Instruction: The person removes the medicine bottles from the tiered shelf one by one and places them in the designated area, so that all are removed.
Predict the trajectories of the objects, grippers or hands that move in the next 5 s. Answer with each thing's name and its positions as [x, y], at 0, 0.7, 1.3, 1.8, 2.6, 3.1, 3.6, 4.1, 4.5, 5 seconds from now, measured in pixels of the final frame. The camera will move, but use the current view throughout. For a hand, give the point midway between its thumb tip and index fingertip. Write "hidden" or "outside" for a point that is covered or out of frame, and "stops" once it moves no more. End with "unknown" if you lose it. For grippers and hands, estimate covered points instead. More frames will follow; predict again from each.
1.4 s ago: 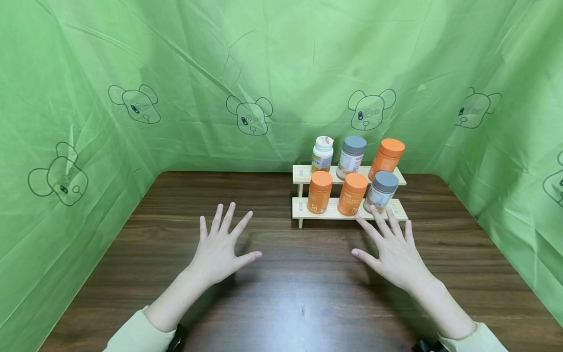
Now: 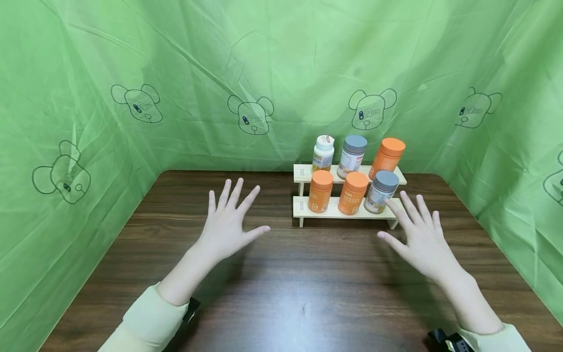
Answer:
small white medicine bottle: [324, 154] [324, 154] [324, 154] [324, 154] [324, 154] [324, 153] [320, 152] [306, 153] [290, 148] [273, 152]
left hand: [262, 209] [282, 177] [301, 153] [312, 142] [326, 140] [326, 140] [321, 138] [306, 136] [288, 132] [271, 136]
right hand: [384, 219] [405, 205] [401, 210] stops

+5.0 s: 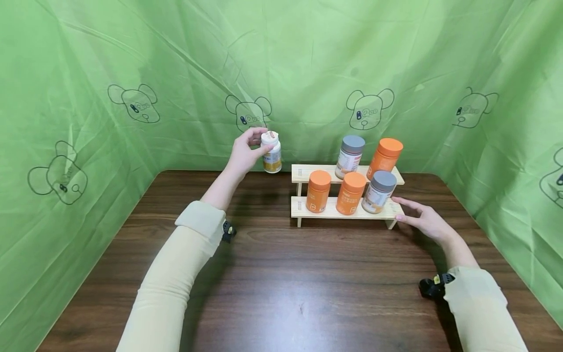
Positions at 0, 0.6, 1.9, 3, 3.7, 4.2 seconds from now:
small white medicine bottle: [271, 153] [259, 161] [267, 177] stops
left hand: [268, 136] [255, 148] [262, 166] [263, 152] [278, 137] [296, 128]

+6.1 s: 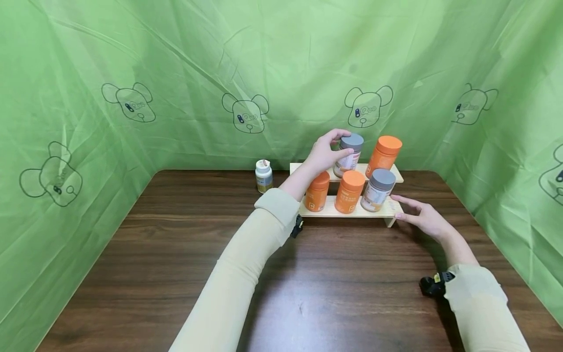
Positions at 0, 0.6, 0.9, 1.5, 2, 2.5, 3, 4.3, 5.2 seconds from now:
gray-capped medicine bottle: [348, 154] [349, 155] [348, 153] [336, 144] [325, 139] [302, 133] [273, 131] [234, 154] [239, 174]
left hand: [352, 140] [353, 142] [353, 138] [341, 127] [329, 120] [304, 115] [271, 114] [227, 142] [232, 162]

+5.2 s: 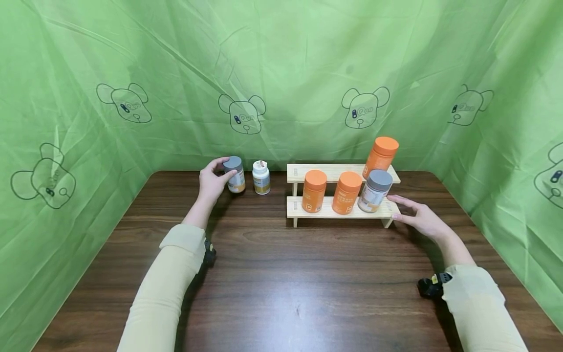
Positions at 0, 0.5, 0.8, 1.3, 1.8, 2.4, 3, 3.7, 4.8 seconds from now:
left hand: [229, 163] [228, 166] [228, 167] [228, 164] [230, 155] [246, 146] [269, 137] [301, 126] [354, 130]

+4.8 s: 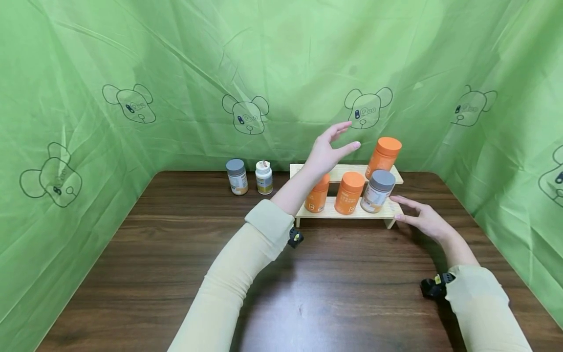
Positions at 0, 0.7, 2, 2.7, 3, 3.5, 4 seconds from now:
orange medicine bottle: [384, 157] [384, 157] [384, 158] [378, 149] [373, 142] [363, 134] [351, 128]
left hand: [357, 130] [379, 139] [391, 147] [383, 137] [377, 129] [368, 119] [357, 110]

